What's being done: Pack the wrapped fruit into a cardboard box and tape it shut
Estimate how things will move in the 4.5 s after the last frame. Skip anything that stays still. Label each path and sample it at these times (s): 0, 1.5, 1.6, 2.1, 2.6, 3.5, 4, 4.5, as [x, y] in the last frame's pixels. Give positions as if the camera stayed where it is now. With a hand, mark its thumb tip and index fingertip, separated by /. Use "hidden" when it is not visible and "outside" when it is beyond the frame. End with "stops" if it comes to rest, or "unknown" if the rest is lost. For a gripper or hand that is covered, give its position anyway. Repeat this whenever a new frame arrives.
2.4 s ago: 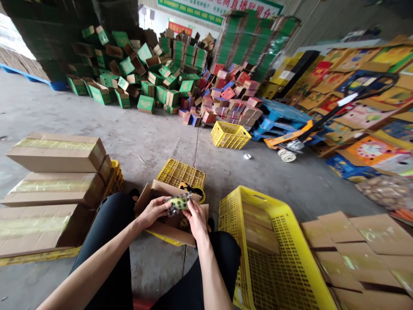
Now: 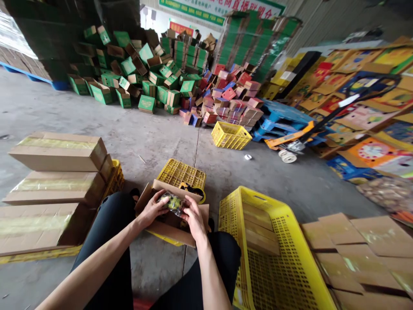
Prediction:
left hand: [168, 197]/[167, 191] [171, 203]/[173, 198] [171, 202]/[173, 197] [169, 198]/[173, 201] [169, 197]/[172, 202] [172, 203]/[172, 203] [172, 202]/[174, 201] [170, 201]/[167, 203]
right hand: [184, 208]/[184, 197] [186, 203]/[184, 200] [186, 202]/[184, 202] [186, 201]/[182, 202] [179, 208]/[180, 199] [188, 200]/[183, 205] [189, 199]/[179, 209] unknown

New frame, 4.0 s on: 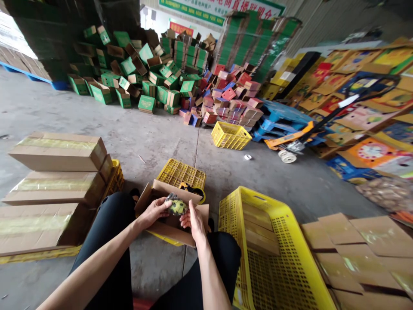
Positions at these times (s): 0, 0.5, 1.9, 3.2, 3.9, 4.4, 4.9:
left hand: [171, 201]/[174, 201] [169, 201]/[167, 203] [173, 208]/[176, 206] [173, 205]/[170, 204] [169, 196]/[174, 205] [172, 208]/[173, 193] [171, 204]/[175, 203]

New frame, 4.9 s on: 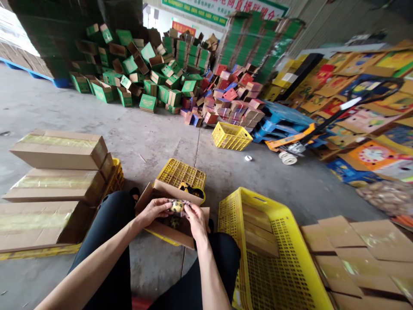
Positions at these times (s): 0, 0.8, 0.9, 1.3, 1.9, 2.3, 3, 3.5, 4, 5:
left hand: [172, 204]/[175, 202] [172, 205]/[174, 202] [173, 207]/[174, 203] [172, 208]/[174, 198] [171, 203]/[175, 201] [171, 206]/[173, 196] [172, 207]/[173, 196] [174, 209]/[175, 206] [174, 210]/[177, 206] [174, 215]/[178, 207]
right hand: [184, 203]/[182, 202] [180, 207]/[181, 198] [181, 205]/[182, 197] [184, 204]/[186, 194] [186, 201]/[181, 199] [180, 209]/[181, 200] [179, 207]/[179, 203] [179, 207]/[178, 206] [180, 205]/[180, 204] [183, 203]/[183, 205]

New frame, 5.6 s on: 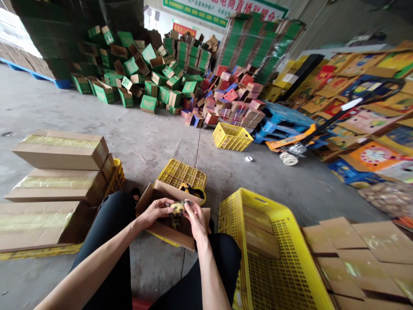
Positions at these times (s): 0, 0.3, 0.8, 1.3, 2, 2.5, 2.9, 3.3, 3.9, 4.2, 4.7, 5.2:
left hand: [174, 209]/[175, 204] [173, 207]/[175, 202] [174, 207]/[176, 209] [173, 203]/[175, 207] [174, 208]/[176, 200] [172, 202]/[176, 203] [174, 209]/[177, 204] [174, 204]/[175, 208] [172, 200]/[173, 208] [171, 198]/[172, 207] [172, 202]/[173, 202] [169, 198]/[169, 201]
right hand: [186, 202]/[185, 201] [185, 203]/[183, 204] [184, 204]/[181, 205] [182, 205]/[181, 207] [183, 204]/[183, 200] [180, 205]/[179, 203] [183, 203]/[179, 205] [183, 202]/[179, 210] [180, 204]/[177, 209] [182, 204]/[178, 209] [182, 204]/[180, 206] [180, 210]/[180, 202]

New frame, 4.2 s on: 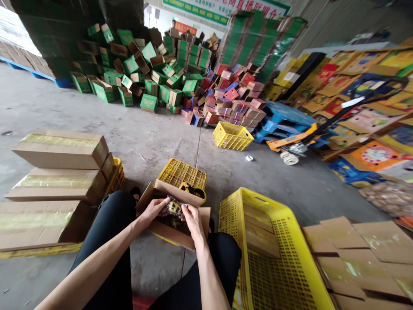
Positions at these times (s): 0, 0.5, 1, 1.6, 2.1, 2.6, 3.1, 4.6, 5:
yellowish plastic-wrapped fruit: [174, 208] [175, 207] [176, 206] [172, 218] [172, 219] hidden hidden hidden hidden
green plastic-wrapped fruit: hidden hidden hidden hidden hidden [168, 218] [178, 204] stops
left hand: [171, 198]/[172, 207] [172, 201]/[173, 201] [169, 198]/[169, 200] [168, 197]/[168, 199] [169, 199]/[168, 201] [168, 199]/[167, 199] [172, 199]/[175, 199] [171, 202]/[170, 200] [172, 204]/[172, 200]
right hand: [182, 203]/[179, 209] [183, 204]/[180, 205] [180, 210]/[180, 202] [176, 226]/[176, 214] [179, 224]/[173, 212] [176, 222]/[169, 210] [177, 213]/[177, 201] [188, 202]/[186, 202] [188, 203]/[187, 202]

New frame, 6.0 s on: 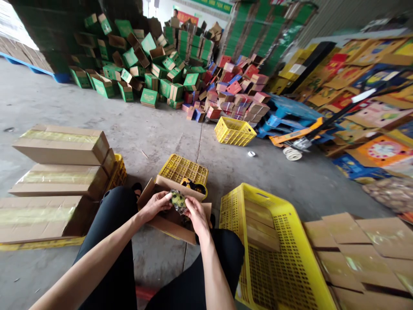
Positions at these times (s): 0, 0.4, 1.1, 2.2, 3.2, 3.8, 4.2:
left hand: [171, 194]/[174, 196] [171, 194]/[172, 189] [174, 199]/[175, 195] [173, 197]/[175, 199] [173, 198]/[175, 199] [174, 198]/[175, 198] [174, 205]/[176, 195]
right hand: [186, 199]/[185, 197] [188, 198]/[186, 197] [184, 199]/[181, 200] [180, 202]/[179, 200] [180, 203]/[179, 199] [179, 204]/[180, 199] [180, 209]/[181, 196]

